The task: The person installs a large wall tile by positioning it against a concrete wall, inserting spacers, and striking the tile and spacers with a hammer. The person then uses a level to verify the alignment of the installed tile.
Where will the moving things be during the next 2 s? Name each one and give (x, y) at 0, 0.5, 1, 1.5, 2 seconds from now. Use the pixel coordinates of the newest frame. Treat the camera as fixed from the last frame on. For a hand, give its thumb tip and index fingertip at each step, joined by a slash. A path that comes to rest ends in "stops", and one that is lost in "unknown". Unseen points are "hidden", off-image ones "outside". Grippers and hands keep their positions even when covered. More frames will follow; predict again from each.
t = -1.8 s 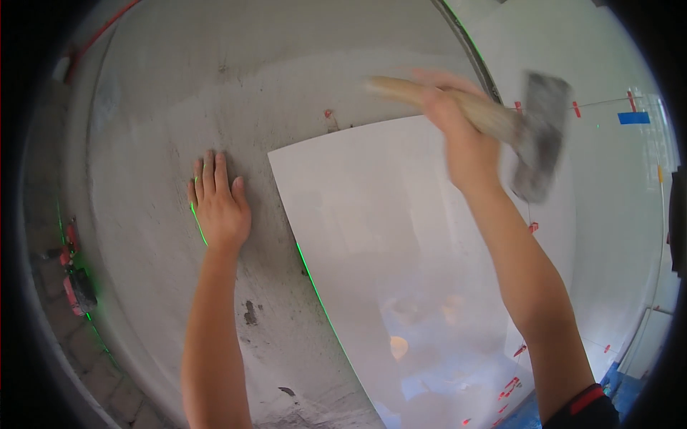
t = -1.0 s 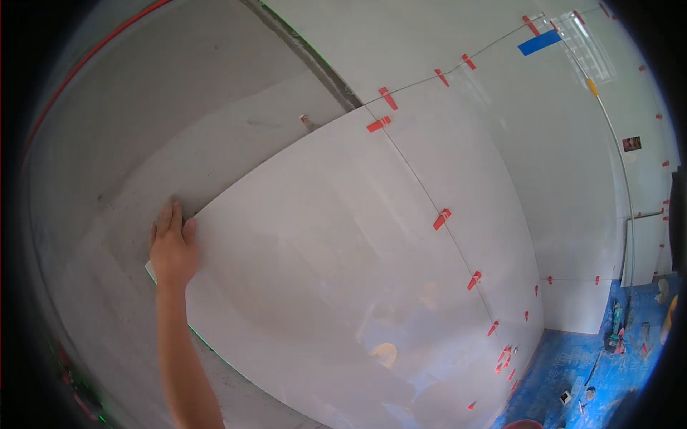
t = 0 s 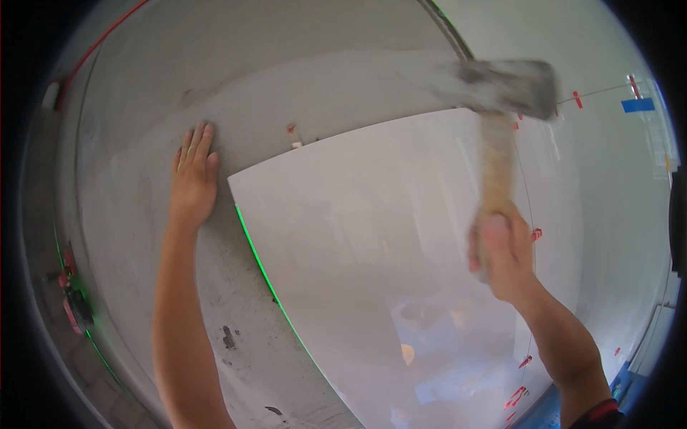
wooden-handled hammer: (497, 150) (318, 145) (312, 119) (320, 147) (317, 134)
right hand: (489, 217)/(477, 221) (327, 174)/(350, 197) (321, 146)/(344, 175) (323, 171)/(348, 200) (327, 149)/(346, 168)

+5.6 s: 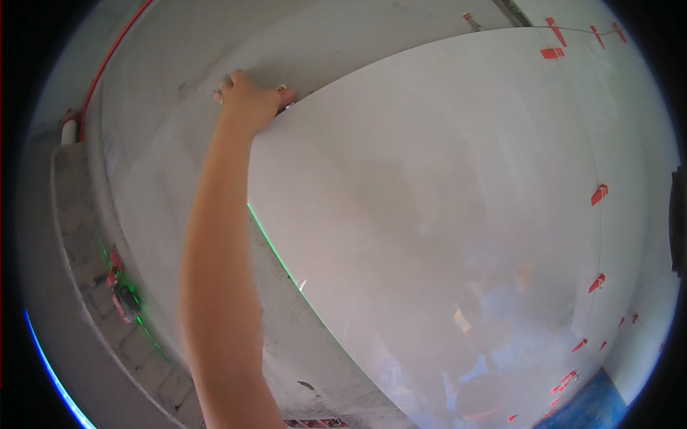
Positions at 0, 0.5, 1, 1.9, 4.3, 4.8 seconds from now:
left hand: (291, 94)/(246, 77) (255, 93)/(249, 87) (288, 107)/(290, 105) (440, 89)/(417, 54) unknown

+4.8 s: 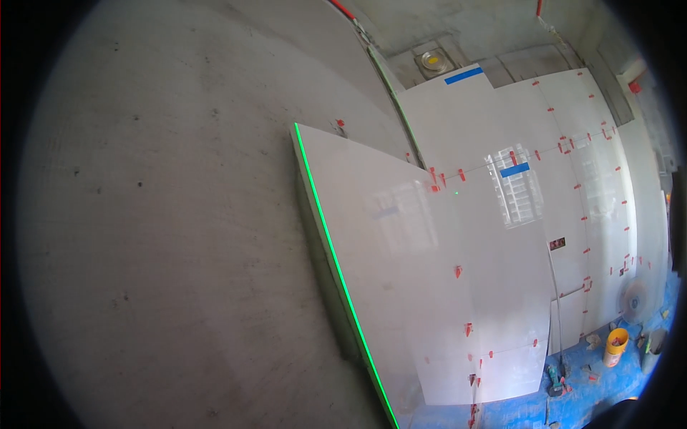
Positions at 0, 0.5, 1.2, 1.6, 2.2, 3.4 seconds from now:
wooden-handled hammer: hidden hidden (537, 271) (481, 193) (433, 166) (444, 159)

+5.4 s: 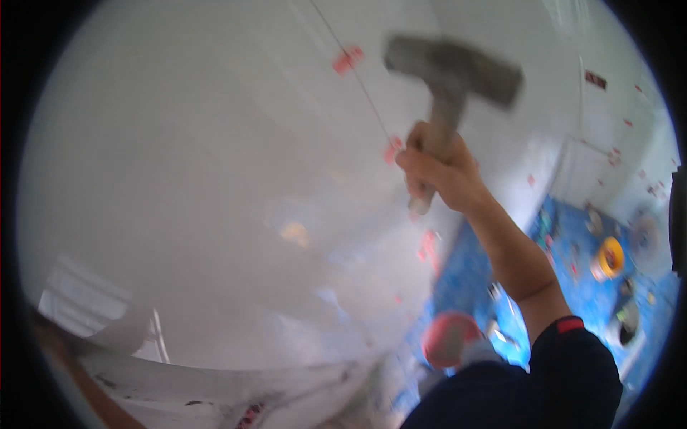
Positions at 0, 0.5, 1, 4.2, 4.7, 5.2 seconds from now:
wooden-handled hammer: (444, 118) (548, 362) (521, 287) hidden hidden hidden
right hand: (410, 154)/(422, 166) (542, 375)/(549, 371) (515, 299)/(517, 289) unknown

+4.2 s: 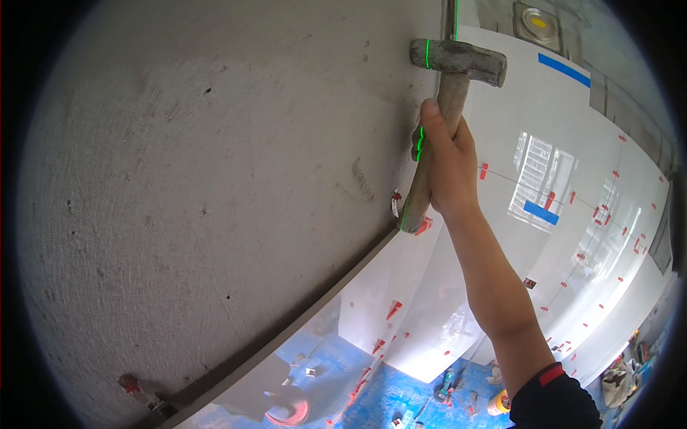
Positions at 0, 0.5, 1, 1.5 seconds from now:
wooden-handled hammer: (448, 110) (446, 110) (434, 191) (405, 406)
right hand: (427, 102)/(418, 118) (425, 99)/(420, 117) (433, 115)/(430, 138) (404, 417)/(404, 412)

